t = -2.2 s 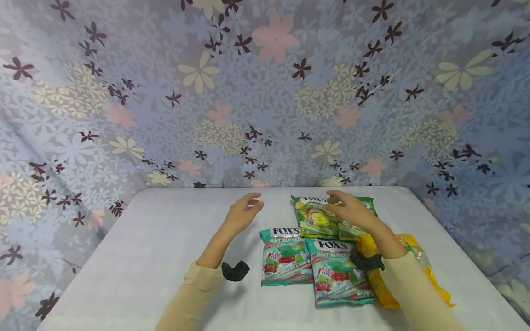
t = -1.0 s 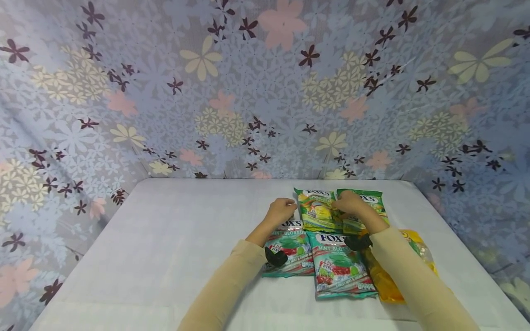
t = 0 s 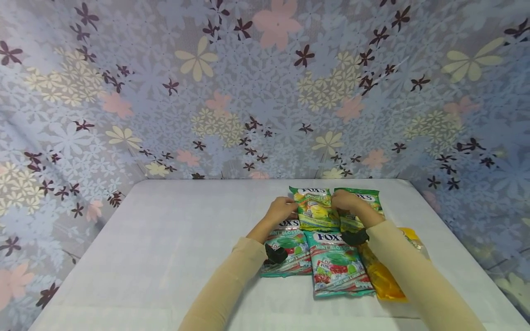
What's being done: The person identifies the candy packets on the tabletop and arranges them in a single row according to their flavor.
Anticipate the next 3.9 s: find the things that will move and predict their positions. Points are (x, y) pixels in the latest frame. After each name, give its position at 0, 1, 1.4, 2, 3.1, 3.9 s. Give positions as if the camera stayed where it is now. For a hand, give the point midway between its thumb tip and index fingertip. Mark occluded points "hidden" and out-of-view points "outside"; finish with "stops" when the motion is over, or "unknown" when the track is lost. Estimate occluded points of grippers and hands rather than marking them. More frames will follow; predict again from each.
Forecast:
green Fox's Spring Tea candy packet: (314, 209) (306, 196) (300, 198) (291, 203) (275, 209) (227, 207)
left hand: (303, 202) (294, 192) (290, 192) (280, 196) (264, 202) (218, 203)
right hand: (342, 203) (328, 189) (324, 189) (317, 196) (299, 204) (249, 205)

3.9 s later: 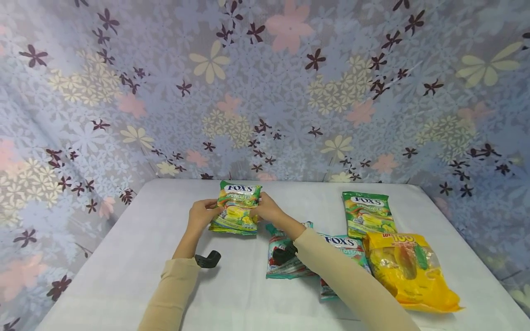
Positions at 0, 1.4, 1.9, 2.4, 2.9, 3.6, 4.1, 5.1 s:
green Fox's Spring Tea candy packet: (238, 207) (222, 208) stops
left hand: (228, 203) (212, 204) (210, 203) (209, 191) (253, 187) (300, 192) (330, 203) (348, 214)
right hand: (258, 204) (245, 203) (246, 203) (252, 207) (283, 204) (338, 193) (380, 194) (392, 216)

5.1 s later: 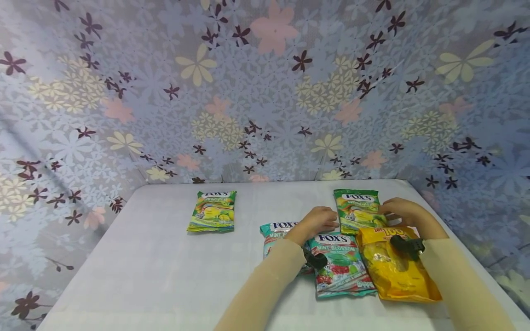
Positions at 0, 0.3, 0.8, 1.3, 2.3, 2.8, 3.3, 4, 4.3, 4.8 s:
green Fox's Spring Tea candy packet: (360, 211) (360, 211) (355, 207) (348, 202) (313, 197) (298, 196) (286, 197) (281, 199) stops
left hand: (340, 211) (340, 212) (339, 211) (334, 204) (299, 197) (286, 194) (274, 195) (270, 198) stops
right hand: (382, 210) (382, 210) (379, 204) (369, 194) (336, 193) (322, 192) (308, 192) (303, 195) stops

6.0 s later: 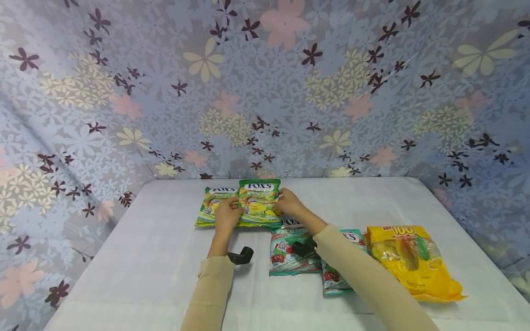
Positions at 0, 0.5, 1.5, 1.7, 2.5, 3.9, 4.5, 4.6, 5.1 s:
left hand: (249, 203) (248, 203) (246, 204) (246, 204) (267, 226) (278, 236) stops
right hand: (280, 200) (279, 204) (282, 203) (287, 203) (311, 227) (317, 231) (317, 229) (317, 228) (321, 227)

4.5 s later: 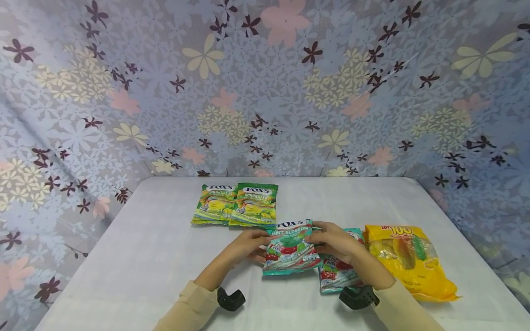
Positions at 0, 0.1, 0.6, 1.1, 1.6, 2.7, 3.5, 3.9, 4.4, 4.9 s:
teal Fox's Mint Blossom candy packet: (291, 247) (292, 246) (296, 247) (293, 227) (289, 214) (291, 213) (293, 212) (294, 211) (295, 206) (294, 206)
left hand: (277, 237) (277, 237) (280, 236) (279, 212) (276, 201) (276, 199) (279, 199) (282, 198) stops
right hand: (315, 228) (315, 227) (319, 226) (319, 211) (317, 199) (318, 198) (321, 197) (320, 196) (318, 192) (316, 193)

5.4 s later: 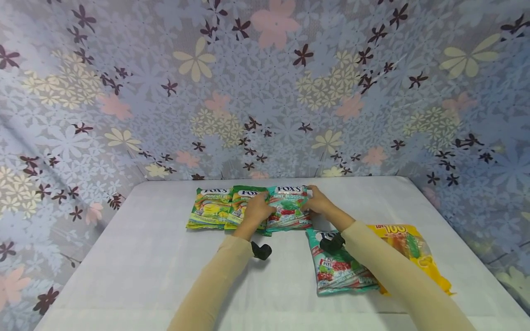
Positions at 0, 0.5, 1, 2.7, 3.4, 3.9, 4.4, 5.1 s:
teal Fox's Mint Blossom candy packet: (340, 262) (340, 262) (340, 262) (340, 262) (340, 261) (336, 261) (331, 256) (323, 245)
left hand: (279, 200) (279, 202) (280, 199) (318, 248) (320, 252) (318, 249) (315, 244) (307, 234)
right hand: (310, 197) (311, 199) (311, 201) (359, 236) (357, 240) (357, 239) (353, 235) (342, 228)

